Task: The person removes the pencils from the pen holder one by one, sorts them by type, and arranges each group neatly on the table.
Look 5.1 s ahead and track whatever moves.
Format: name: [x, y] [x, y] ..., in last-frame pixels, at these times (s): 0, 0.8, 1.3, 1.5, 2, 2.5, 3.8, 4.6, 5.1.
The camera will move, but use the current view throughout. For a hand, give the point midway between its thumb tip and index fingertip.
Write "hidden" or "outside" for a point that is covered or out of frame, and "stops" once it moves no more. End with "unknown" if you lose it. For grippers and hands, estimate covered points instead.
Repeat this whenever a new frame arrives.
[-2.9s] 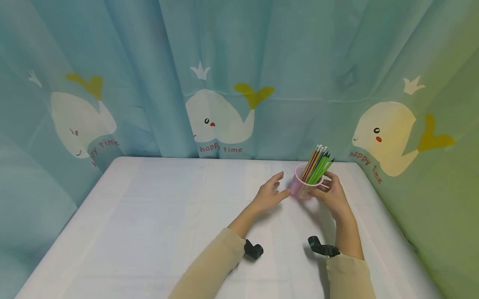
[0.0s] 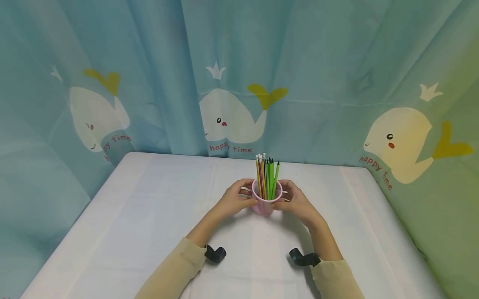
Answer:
pink pen holder: [266, 197] [253, 203] [247, 208] stops
green pencil: [276, 180] [261, 185] [254, 190] [252, 191] [252, 191] [256, 189] [274, 177] [282, 184] [277, 192]
left hand: [257, 192] [245, 197] [241, 203] stops
right hand: [274, 195] [261, 201] [254, 205] [253, 206] [253, 191] [256, 190] [275, 173] [282, 177] [277, 182]

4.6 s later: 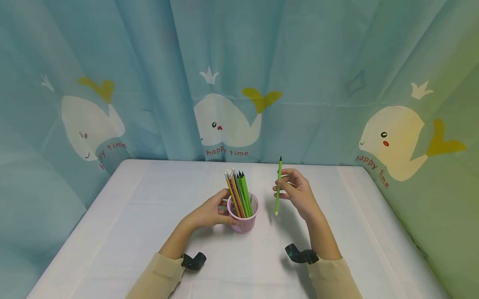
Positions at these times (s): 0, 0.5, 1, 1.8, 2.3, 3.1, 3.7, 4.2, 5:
green pencil: [278, 186] [274, 194] [276, 199] [272, 207] stops
green pencil: hidden hidden hidden hidden hidden hidden [249, 194] [253, 195] [261, 188]
right hand: [279, 178] [274, 184] [275, 189] [275, 198] [272, 194] [251, 188] [247, 193] [251, 192] [262, 184]

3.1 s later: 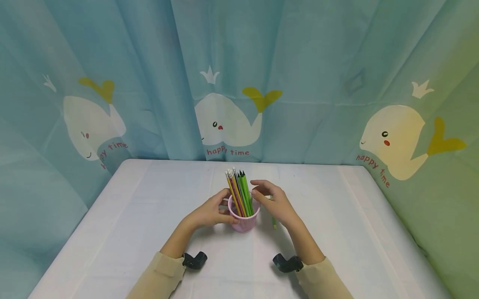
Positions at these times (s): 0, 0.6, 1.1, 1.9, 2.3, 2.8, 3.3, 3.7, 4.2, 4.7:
green pencil: hidden [249, 193] [253, 194] [262, 187] [270, 181] [280, 176] [286, 177] [289, 178] [288, 184] [287, 189]
right hand: [251, 188] [248, 193] [252, 191] [262, 183] [271, 176] [280, 172] [286, 172] [290, 174] [287, 178] [288, 182]

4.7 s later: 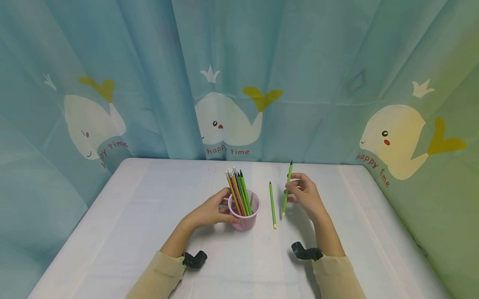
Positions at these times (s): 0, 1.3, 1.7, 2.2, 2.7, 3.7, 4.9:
green pencil: [287, 189] [282, 202] [276, 205] stops
green pencil: hidden hidden hidden hidden hidden [248, 192] [262, 183]
right hand: [288, 181] [281, 193] [281, 194] [272, 189] [253, 190] [247, 194] [264, 178]

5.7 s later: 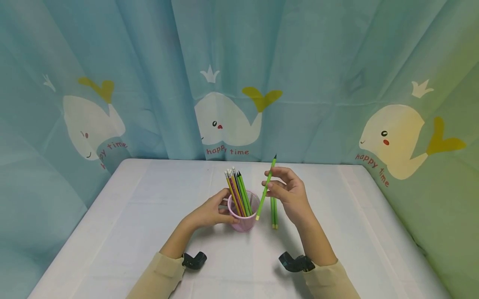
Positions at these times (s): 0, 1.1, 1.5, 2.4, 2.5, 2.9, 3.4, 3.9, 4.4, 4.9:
green pencil: [266, 187] [279, 184] [288, 184] [292, 190] [291, 192] [288, 196] [284, 202] [283, 204] [278, 206] [278, 206]
right hand: [268, 178] [285, 171] [293, 170] [295, 178] [294, 179] [289, 185] [283, 190] [282, 192] [280, 192] [271, 187]

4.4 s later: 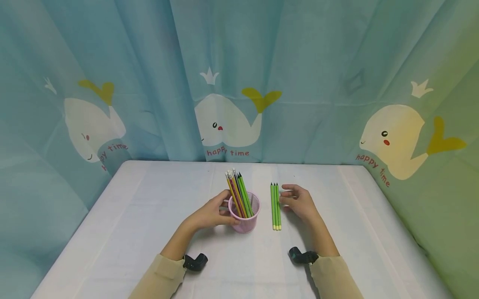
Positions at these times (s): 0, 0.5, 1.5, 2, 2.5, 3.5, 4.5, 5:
green pencil: hidden hidden [245, 194] [246, 194] [247, 193] [257, 186] [266, 187] [269, 188]
right hand: [281, 193] [271, 188] [244, 197] [243, 198] [245, 195] [257, 183] [267, 178] [271, 176]

